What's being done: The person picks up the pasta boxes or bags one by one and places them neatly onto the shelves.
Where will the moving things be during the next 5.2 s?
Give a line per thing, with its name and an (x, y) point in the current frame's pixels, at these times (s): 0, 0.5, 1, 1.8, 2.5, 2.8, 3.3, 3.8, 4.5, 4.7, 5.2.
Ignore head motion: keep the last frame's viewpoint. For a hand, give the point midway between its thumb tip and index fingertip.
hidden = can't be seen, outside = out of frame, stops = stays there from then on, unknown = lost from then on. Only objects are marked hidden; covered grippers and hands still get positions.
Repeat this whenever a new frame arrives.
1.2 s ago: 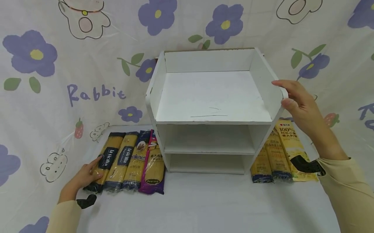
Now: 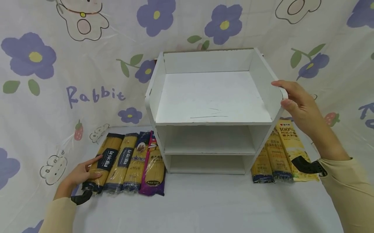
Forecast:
La Sicilia spaghetti bag with dark navy ends: (105, 162) (105, 158) (105, 146) (110, 122) (118, 105) (134, 100) (166, 109) (172, 121) (167, 124) stops
left hand: (113, 160) (112, 157) (113, 148) (117, 134) (124, 124) (138, 120) (167, 126) (173, 135) (168, 133) (166, 131) (164, 141)

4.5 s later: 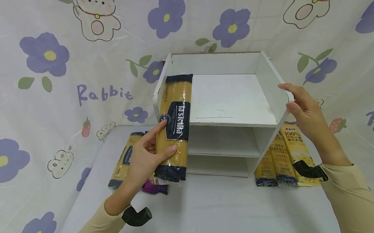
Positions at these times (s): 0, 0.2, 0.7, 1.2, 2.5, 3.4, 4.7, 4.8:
La Sicilia spaghetti bag with dark navy ends: (175, 123) (175, 123) (175, 122) (176, 119) (177, 111) (178, 105) (179, 97) (179, 97)
left hand: (175, 132) (173, 130) (171, 140) (175, 138) (187, 158) (187, 142) (184, 138) (178, 144)

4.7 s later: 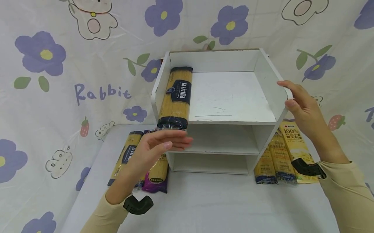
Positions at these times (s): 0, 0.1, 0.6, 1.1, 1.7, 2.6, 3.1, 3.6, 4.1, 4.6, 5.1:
La Sicilia spaghetti bag with blue ends: (126, 159) (126, 159) (126, 159) (126, 159) (128, 158) (128, 157) (125, 156) (125, 140) (125, 120) (140, 111) (188, 108)
left hand: (183, 136) (176, 142) (137, 143) (132, 153) (133, 158) (134, 156) (132, 154) (130, 144) (130, 133) (143, 125) (188, 123)

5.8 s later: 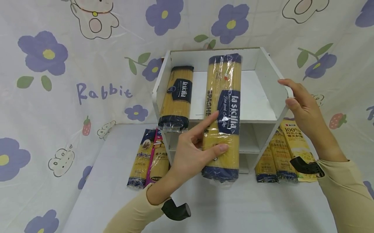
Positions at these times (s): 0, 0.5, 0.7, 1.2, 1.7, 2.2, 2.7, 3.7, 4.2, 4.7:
La Sicilia spaghetti bag with blue ends: (223, 116) (225, 123) (225, 124) (223, 124) (223, 124) (223, 124) (222, 117) (222, 109) (222, 107) (221, 101)
left hand: (221, 129) (223, 133) (224, 134) (223, 134) (222, 129) (222, 142) (223, 132) (237, 163) (236, 154) (235, 143)

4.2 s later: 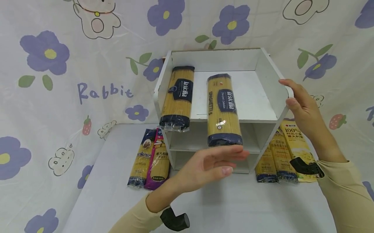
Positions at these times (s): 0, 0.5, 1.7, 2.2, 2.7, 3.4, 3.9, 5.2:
La Sicilia spaghetti bag with blue ends: (223, 107) (222, 101) (221, 95) stops
blue and yellow Ankara spaghetti bag: (143, 158) (143, 158) (143, 158) (143, 158) (143, 158) (144, 157) (142, 156) (139, 149)
left hand: (237, 153) (236, 142) (213, 165) (153, 152) (147, 154) (149, 157) (150, 156) (145, 153)

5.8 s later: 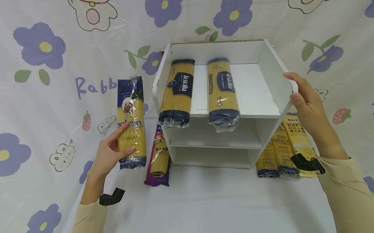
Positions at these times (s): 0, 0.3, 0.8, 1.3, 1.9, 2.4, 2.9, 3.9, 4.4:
blue and yellow Ankara spaghetti bag: (131, 123) (131, 115) (142, 103) (186, 99) (255, 113) (265, 122) (267, 122) (265, 115) (266, 110)
left hand: (140, 134) (139, 130) (151, 125) (191, 121) (251, 133) (264, 136) (266, 132) (265, 132) (269, 128)

